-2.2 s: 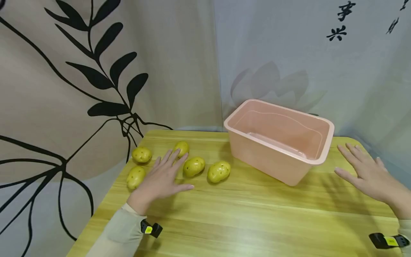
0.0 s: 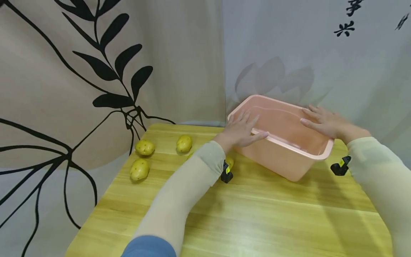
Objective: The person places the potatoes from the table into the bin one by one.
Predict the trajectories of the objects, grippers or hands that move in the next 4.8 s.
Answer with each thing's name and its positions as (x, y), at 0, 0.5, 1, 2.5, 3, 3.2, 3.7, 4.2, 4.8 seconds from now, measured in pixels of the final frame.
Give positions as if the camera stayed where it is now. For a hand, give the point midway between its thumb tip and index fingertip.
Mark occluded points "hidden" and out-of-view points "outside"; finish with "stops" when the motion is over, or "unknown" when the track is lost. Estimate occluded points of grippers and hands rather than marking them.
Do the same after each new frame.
pink plastic bin: (281, 136) (280, 136) (281, 139) (281, 147) (285, 151) (284, 152) stops
left hand: (260, 123) (260, 123) (256, 122) (246, 120) (243, 118) (242, 117) (241, 116) (241, 124) (265, 156)
right hand: (298, 114) (299, 115) (302, 117) (298, 135) (285, 144) (280, 147) (272, 149) (287, 142) (294, 127)

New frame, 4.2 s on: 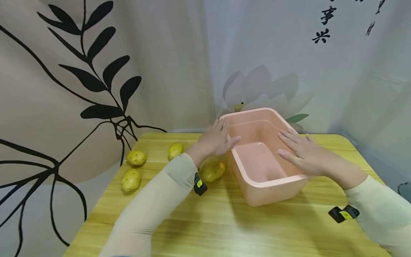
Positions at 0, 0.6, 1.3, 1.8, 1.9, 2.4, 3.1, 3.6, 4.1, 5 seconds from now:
pink plastic bin: (268, 156) (271, 156) (270, 156) (270, 159) (270, 160) (271, 164) (271, 168) (272, 168) (272, 168) (271, 174)
left hand: (230, 128) (253, 159) (251, 160) (243, 160) (241, 160) (240, 164) (235, 159) (233, 149) (232, 149) (230, 152)
right hand: (274, 143) (281, 129) unknown

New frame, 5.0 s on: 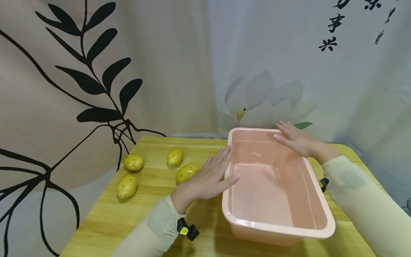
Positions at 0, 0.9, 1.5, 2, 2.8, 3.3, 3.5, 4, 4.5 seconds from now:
pink plastic bin: (274, 186) (274, 196) (275, 196) (274, 195) (275, 199) (273, 198) stops
left hand: (231, 161) (230, 171) stops

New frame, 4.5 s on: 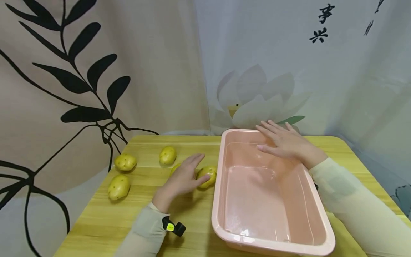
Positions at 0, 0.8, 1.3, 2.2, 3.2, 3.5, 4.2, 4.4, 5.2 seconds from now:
yellow potato: (207, 177) (209, 174) (209, 174) (204, 182) (199, 189) (200, 188) (200, 187) (199, 187) (199, 183)
left hand: (203, 165) (212, 169) (213, 171) (209, 179) (204, 187) (207, 186) (205, 187) (203, 187) (205, 181)

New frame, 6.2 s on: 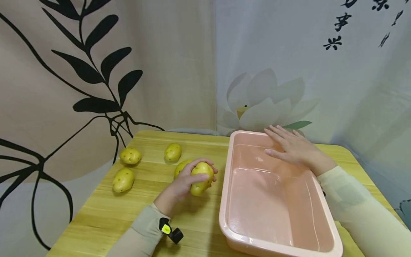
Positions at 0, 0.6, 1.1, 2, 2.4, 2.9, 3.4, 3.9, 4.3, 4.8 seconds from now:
yellow potato: (202, 178) (195, 178) (197, 171) (229, 167) (247, 169) (256, 172) (266, 179) (264, 189) (262, 195) (259, 201)
left hand: (207, 170) (199, 166) (201, 162) (239, 157) (260, 162) (269, 166) (280, 177) (278, 190) (275, 196) (269, 205)

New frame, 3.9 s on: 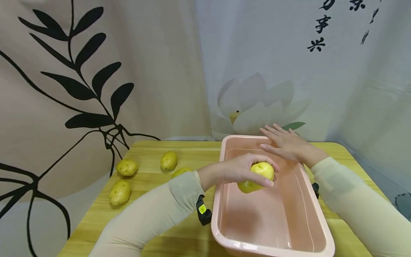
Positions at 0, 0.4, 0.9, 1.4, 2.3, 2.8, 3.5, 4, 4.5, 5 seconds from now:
yellow potato: (256, 177) (255, 184) (254, 191) (251, 198) (261, 229) stops
left hand: (271, 178) (269, 185) (264, 194) (263, 201) (265, 199) (266, 196) (268, 193) (267, 184) (247, 167) (219, 152)

